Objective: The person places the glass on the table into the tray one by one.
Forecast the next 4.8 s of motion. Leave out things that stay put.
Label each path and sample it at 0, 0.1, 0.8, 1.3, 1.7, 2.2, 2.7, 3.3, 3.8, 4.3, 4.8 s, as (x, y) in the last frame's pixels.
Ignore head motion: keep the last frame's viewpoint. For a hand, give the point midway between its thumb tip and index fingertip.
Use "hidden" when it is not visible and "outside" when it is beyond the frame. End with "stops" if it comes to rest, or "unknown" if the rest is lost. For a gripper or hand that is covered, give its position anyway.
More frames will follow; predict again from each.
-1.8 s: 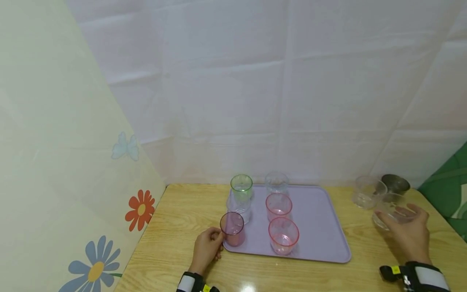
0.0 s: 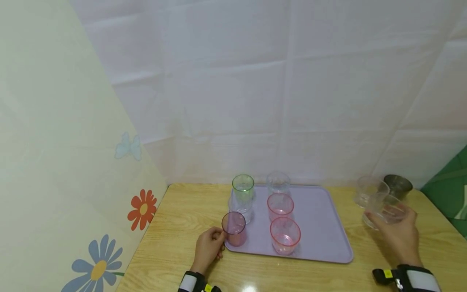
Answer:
clear glass cup: (382, 212) (381, 212) (377, 210) (374, 209) (374, 209) (370, 207) (363, 204) (357, 201) (354, 200) (349, 199) (344, 198)
right hand: (397, 207) (395, 208) (390, 206) (387, 205) (387, 203) (380, 201) (375, 200) (369, 197) (364, 197) (359, 197) (354, 197)

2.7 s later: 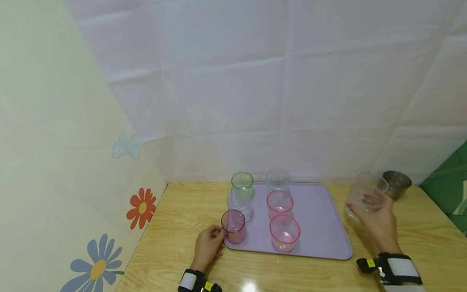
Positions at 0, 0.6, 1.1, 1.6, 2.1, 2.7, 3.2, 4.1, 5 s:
clear glass cup: (363, 201) (357, 198) (353, 197) (349, 196) (343, 196) (339, 196) (340, 195) (334, 191) (327, 191)
right hand: (374, 197) (368, 194) (363, 194) (358, 194) (353, 194) (348, 195) (349, 192) (344, 188) (337, 188)

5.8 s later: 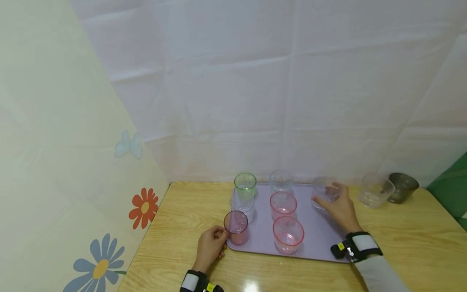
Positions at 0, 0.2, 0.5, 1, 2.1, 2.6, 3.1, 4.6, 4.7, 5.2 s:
right hand: (335, 190) (334, 189) (332, 188) (332, 187) (334, 186) (337, 187) (345, 188) (379, 195) (381, 196) (391, 196)

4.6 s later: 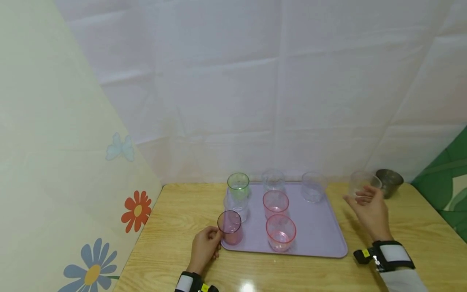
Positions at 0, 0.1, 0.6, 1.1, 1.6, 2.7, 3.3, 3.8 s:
right hand: (367, 191) (369, 192) (378, 192) (380, 190) (381, 187) (379, 190) stops

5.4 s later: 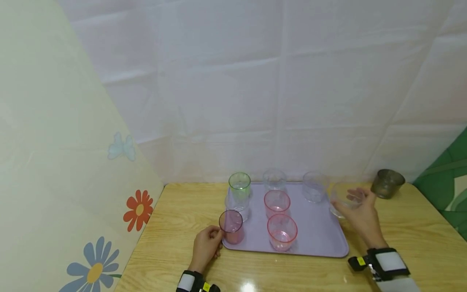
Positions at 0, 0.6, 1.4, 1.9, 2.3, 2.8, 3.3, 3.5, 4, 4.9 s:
clear glass cup: (346, 200) (339, 202) (332, 207) (329, 209) (327, 209) stops
right hand: (357, 195) (349, 197) (341, 200) (338, 203) (337, 204) (334, 205) (333, 205) (333, 204) (335, 206) (352, 208)

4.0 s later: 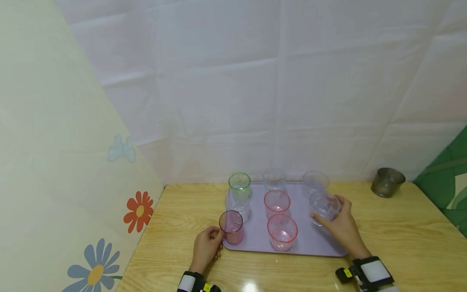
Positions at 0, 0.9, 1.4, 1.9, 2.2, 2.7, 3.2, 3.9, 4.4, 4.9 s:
right hand: (335, 205) (353, 207) (361, 201) (371, 195) (376, 192) (383, 189) (389, 188) (396, 189) (403, 187) (404, 184)

